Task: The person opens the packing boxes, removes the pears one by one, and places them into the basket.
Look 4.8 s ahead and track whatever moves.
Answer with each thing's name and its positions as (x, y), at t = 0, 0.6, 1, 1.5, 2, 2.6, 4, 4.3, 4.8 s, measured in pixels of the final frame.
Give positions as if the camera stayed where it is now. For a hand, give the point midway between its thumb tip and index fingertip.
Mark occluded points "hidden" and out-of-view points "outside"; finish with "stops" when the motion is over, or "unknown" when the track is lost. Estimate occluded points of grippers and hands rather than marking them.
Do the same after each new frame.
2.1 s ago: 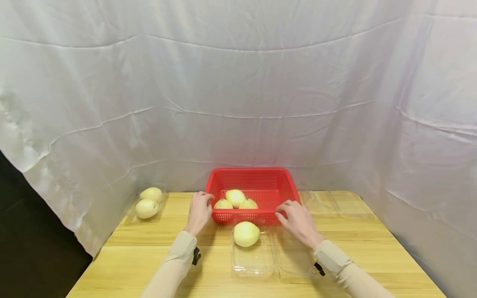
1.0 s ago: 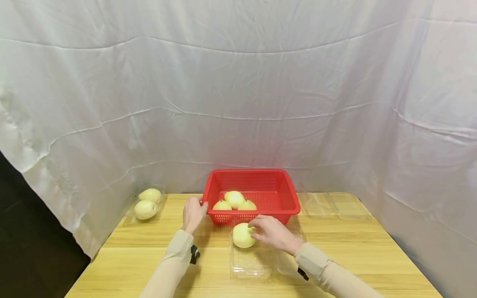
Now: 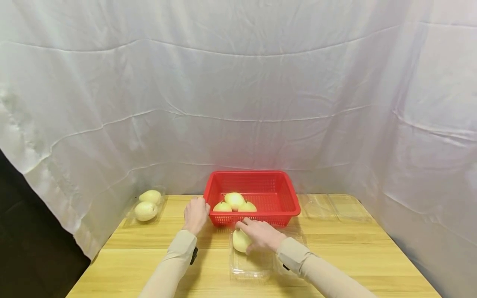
pale yellow pear: (242, 240) (242, 241) (245, 239) (251, 225) (259, 207) (263, 196) (264, 207) stops
right hand: (242, 242) (242, 242) (244, 240) (251, 225) (258, 207) (263, 196) (261, 205) (263, 200) (272, 202)

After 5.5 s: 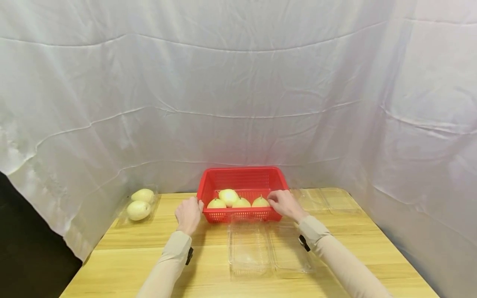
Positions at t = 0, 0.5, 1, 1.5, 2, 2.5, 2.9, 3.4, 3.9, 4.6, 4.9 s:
clear plastic clamshell box: (270, 247) (270, 247) (270, 247) (270, 246) (278, 247) (300, 246) (322, 243) (341, 236) (342, 232) stops
right hand: (269, 201) (272, 203) (268, 213) (264, 230) (272, 233) (295, 232) (317, 231) (334, 227) (339, 222) (327, 212) (310, 206)

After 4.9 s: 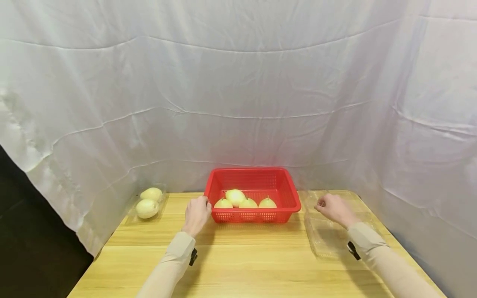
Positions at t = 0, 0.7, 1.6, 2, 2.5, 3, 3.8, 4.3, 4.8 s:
clear plastic clamshell box: (149, 203) (149, 203) (149, 203) (149, 202) (149, 203) (149, 202) (168, 210) (171, 214) (179, 224)
pale yellow pear: (152, 195) (152, 195) (152, 195) (152, 195) (152, 195) (152, 195) (177, 208) (182, 213) (184, 229)
pale yellow pear: (147, 209) (147, 209) (147, 209) (147, 209) (147, 209) (145, 207) (160, 218) (161, 220) (169, 222)
left hand: (210, 205) (205, 202) (168, 206) (158, 209) (157, 209) (155, 209) (160, 211) (158, 208) (164, 213)
right hand: (318, 208) (295, 206) (290, 211) stops

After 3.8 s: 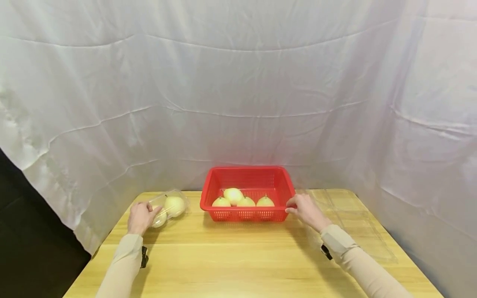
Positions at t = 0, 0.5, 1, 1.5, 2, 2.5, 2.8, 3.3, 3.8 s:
clear plastic clamshell box: (165, 209) (169, 212) (177, 222) (178, 225) (193, 235) (203, 244) (210, 248) (223, 247) (235, 246)
pale yellow pear: (174, 206) (180, 211) (182, 227) (183, 230) (199, 241) (208, 252) (212, 257) (222, 256) (234, 254)
pale yellow pear: (157, 216) (159, 218) (167, 220) (170, 221) (184, 230) (197, 236) (205, 238) (221, 234) (234, 233)
left hand: (158, 209) (156, 207) (162, 212) (165, 214) (179, 223) (193, 227) (200, 228) (215, 227) (226, 226)

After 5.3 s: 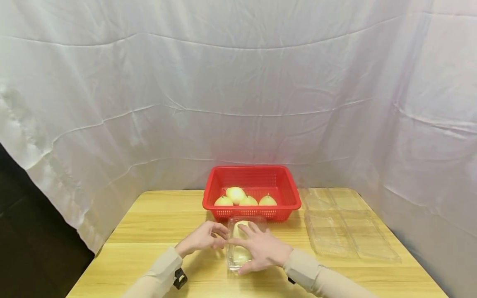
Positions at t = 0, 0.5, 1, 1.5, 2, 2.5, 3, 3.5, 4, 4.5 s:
left hand: (229, 239) (229, 254) (230, 259) (229, 262) (230, 264) (230, 244) (232, 226) stops

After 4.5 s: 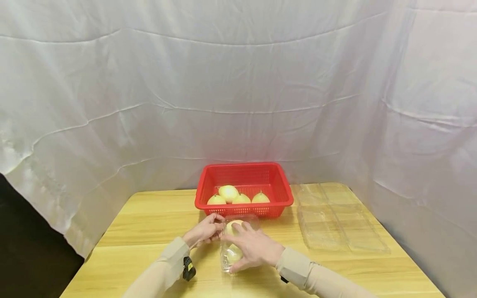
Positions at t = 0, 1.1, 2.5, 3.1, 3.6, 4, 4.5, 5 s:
clear plastic clamshell box: (241, 243) (242, 243) (254, 244) (257, 242) stops
left hand: (226, 223) (225, 225) (223, 222) (222, 221) (222, 219) (226, 223) (239, 239) (244, 248)
right hand: (225, 255) (228, 253) (286, 218) (285, 226) (275, 220) (274, 208) stops

